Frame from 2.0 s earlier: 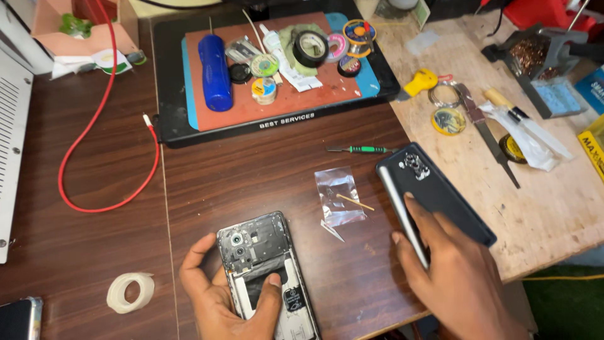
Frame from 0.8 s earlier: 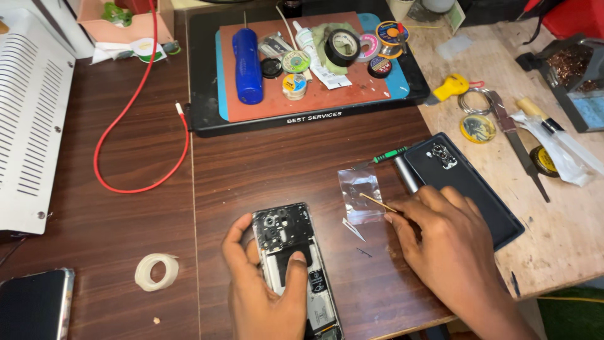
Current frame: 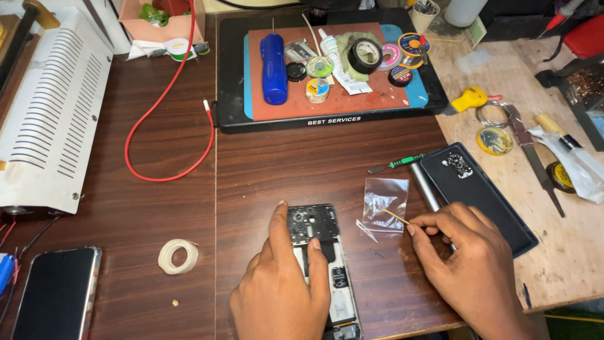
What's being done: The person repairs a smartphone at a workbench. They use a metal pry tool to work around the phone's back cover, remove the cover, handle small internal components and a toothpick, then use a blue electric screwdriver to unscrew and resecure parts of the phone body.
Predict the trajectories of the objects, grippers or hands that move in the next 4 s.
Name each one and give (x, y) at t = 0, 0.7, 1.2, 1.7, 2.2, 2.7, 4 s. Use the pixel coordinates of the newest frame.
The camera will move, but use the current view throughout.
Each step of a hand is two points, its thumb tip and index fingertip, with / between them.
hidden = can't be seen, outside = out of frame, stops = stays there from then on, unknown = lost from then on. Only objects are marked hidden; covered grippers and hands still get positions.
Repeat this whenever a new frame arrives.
small clear zip bag: (385, 205) (362, 237) (326, 237) (322, 239) (304, 256) (299, 251) (346, 210)
wooden toothpick: (397, 217) (371, 247) (420, 218) (447, 219) (394, 228) (389, 239) hidden
left hand: (312, 244)/(278, 198) (340, 241)/(336, 220) (304, 232)/(310, 224) (311, 253)/(303, 220) (295, 247)/(301, 237) (307, 251)/(307, 239) (335, 226)/(338, 225)
right hand: (413, 230)/(416, 225) (394, 255)/(396, 244) (433, 238)/(435, 231) (460, 238)/(465, 234) (410, 243)/(413, 241) (410, 247)/(416, 237) (345, 232)/(362, 202)

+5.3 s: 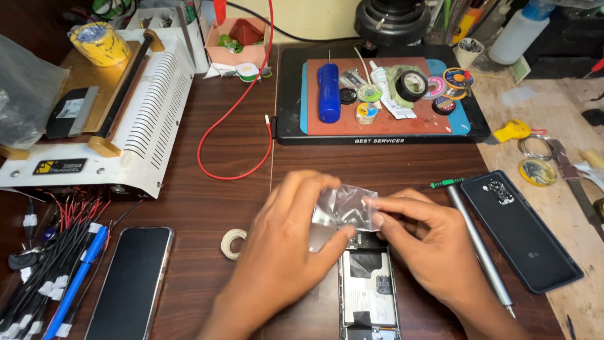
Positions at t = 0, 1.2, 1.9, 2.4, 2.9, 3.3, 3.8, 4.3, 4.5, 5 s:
opened smartphone without back cover: (367, 283) (367, 283) (367, 283) (367, 283) (376, 289) (399, 278) (394, 264) (404, 267) (390, 263) (403, 261)
small clear zip bag: (345, 209) (309, 179) (260, 202) (262, 207) stops
wooden toothpick: hidden hidden hidden hidden (436, 266) (424, 267) (406, 268) (387, 269) (379, 264) (373, 255)
tiny silver side button: hidden (313, 253) (313, 253) (313, 253) hidden hidden hidden (337, 241) hidden hidden
left hand: (347, 232)/(332, 186) (308, 185)/(313, 161) (260, 210)/(223, 172) (282, 241)/(273, 234) (322, 253)/(317, 246) (314, 252)/(311, 254) (332, 273)/(327, 269) (334, 262)/(338, 251) (349, 260)/(357, 253) (352, 256)/(360, 250)
right hand: (377, 222)/(367, 203) (342, 202)/(333, 197) (336, 241)/(324, 235) (365, 230)/(354, 217) (356, 329)/(388, 260) (392, 325)/(435, 251) (402, 315)/(429, 241) (447, 321)/(389, 253) (408, 303)/(367, 253) (430, 295)/(374, 244)

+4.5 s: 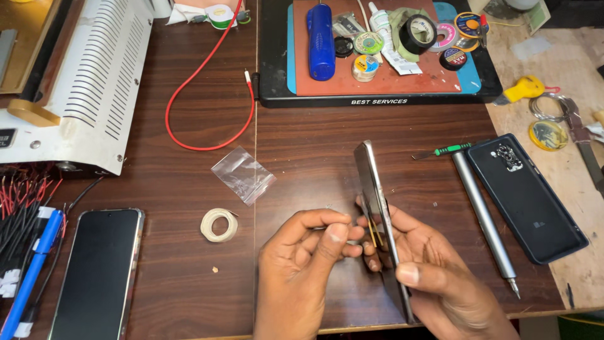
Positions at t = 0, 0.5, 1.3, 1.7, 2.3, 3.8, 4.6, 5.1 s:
opened smartphone without back cover: (384, 229) (399, 228) (411, 238) (425, 235) (423, 230) (387, 210) stops
wooden toothpick: (371, 229) (364, 222) (370, 214) (373, 211) hidden (246, 172) stops
small scalpel blade: hidden hidden (382, 207) (378, 191) hidden hidden hidden hidden
tiny silver side button: hidden hidden hidden hidden hidden (339, 198) (355, 207) hidden
left hand: (340, 228)/(348, 219) (342, 224)/(351, 217) (376, 235)/(381, 230) (368, 226)/(380, 221) (239, 176)/(239, 177) (337, 203)/(341, 190) (350, 210)/(354, 197) (350, 211)/(351, 200)
right hand: (402, 269)/(357, 218) (427, 262)/(365, 209) (437, 289)/(385, 212) (457, 283)/(393, 198) (429, 283)/(387, 187) (393, 219)/(392, 167) (397, 221)/(398, 167) (397, 223)/(403, 167)

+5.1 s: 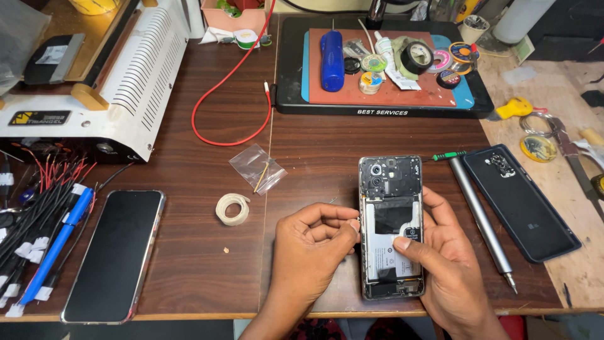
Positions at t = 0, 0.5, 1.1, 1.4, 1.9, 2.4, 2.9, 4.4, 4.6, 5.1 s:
opened smartphone without back cover: (392, 227) (393, 228) (391, 226) (391, 227) (391, 228) (391, 229) (389, 233) (345, 186) (354, 193) (365, 205)
left hand: (354, 225)/(356, 215) (355, 228)/(360, 215) (355, 229)/(359, 218) (356, 233)/(360, 221) (357, 233)/(358, 221) (356, 233)/(356, 222) (324, 212)/(325, 199) (335, 201)/(325, 174) (336, 198)/(323, 171) (365, 225)/(339, 185)
right hand: (400, 239)/(405, 187) (402, 240)/(407, 189) (400, 240)/(405, 187) (400, 239)/(404, 189) (401, 240)/(404, 190) (401, 240)/(403, 191) (400, 246)/(402, 194) (384, 165)/(385, 150) (360, 77)/(371, 66) (328, 64)/(349, 36)

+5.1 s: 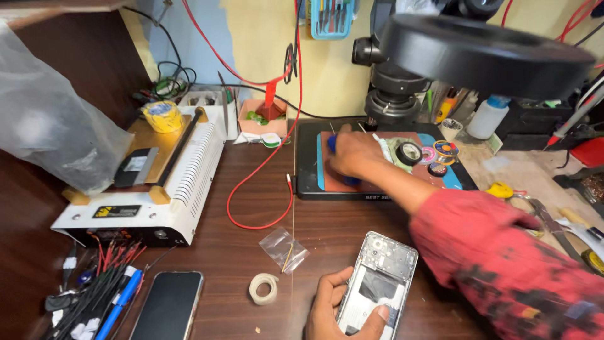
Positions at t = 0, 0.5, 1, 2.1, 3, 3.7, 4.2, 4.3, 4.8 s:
opened smartphone without back cover: (377, 288) (406, 329) (404, 337) outside outside (404, 339) (402, 332) (401, 335) outside
blue electric screwdriver: (337, 151) (539, 335) outside outside outside outside outside outside (497, 339)
left hand: (380, 309)/(351, 267) (382, 325)/(379, 294) (384, 333)/(381, 305) (387, 337)/(384, 302) (384, 338)/(382, 304) outside/(381, 302) outside/(381, 304) outside/(380, 304) outside/(376, 308)
right hand: (333, 159)/(349, 137) (537, 313)/(516, 285) outside/(491, 331) outside/(485, 335) outside outside outside outside outside/(495, 308)

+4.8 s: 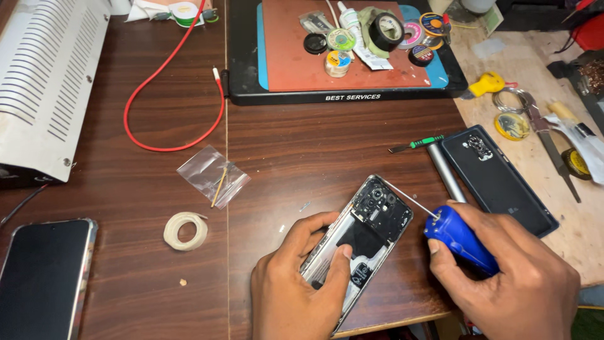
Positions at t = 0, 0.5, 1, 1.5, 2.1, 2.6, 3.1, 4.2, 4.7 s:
opened smartphone without back cover: (357, 247) (357, 251) (359, 252) (361, 253) (359, 254) (353, 258) (350, 257) (336, 251) (333, 250)
blue electric screwdriver: (461, 240) (452, 250) (461, 248) (464, 252) (458, 252) (460, 247) (458, 260) (465, 269) (478, 283)
left hand: (342, 249)/(333, 216) (344, 253)/(337, 221) (346, 255)/(339, 222) (347, 256)/(341, 223) (346, 256)/(342, 224) (343, 261)/(337, 228) (334, 262)/(327, 228) (321, 256)/(309, 214) (316, 254)/(302, 216)
right hand: (437, 241)/(457, 205) (433, 256)/(447, 218) (438, 255)/(452, 219) (445, 261)/(454, 217) (441, 260)/(454, 216) (441, 250)/(459, 214) (435, 261)/(455, 224) (438, 270)/(461, 237) (453, 283)/(472, 247)

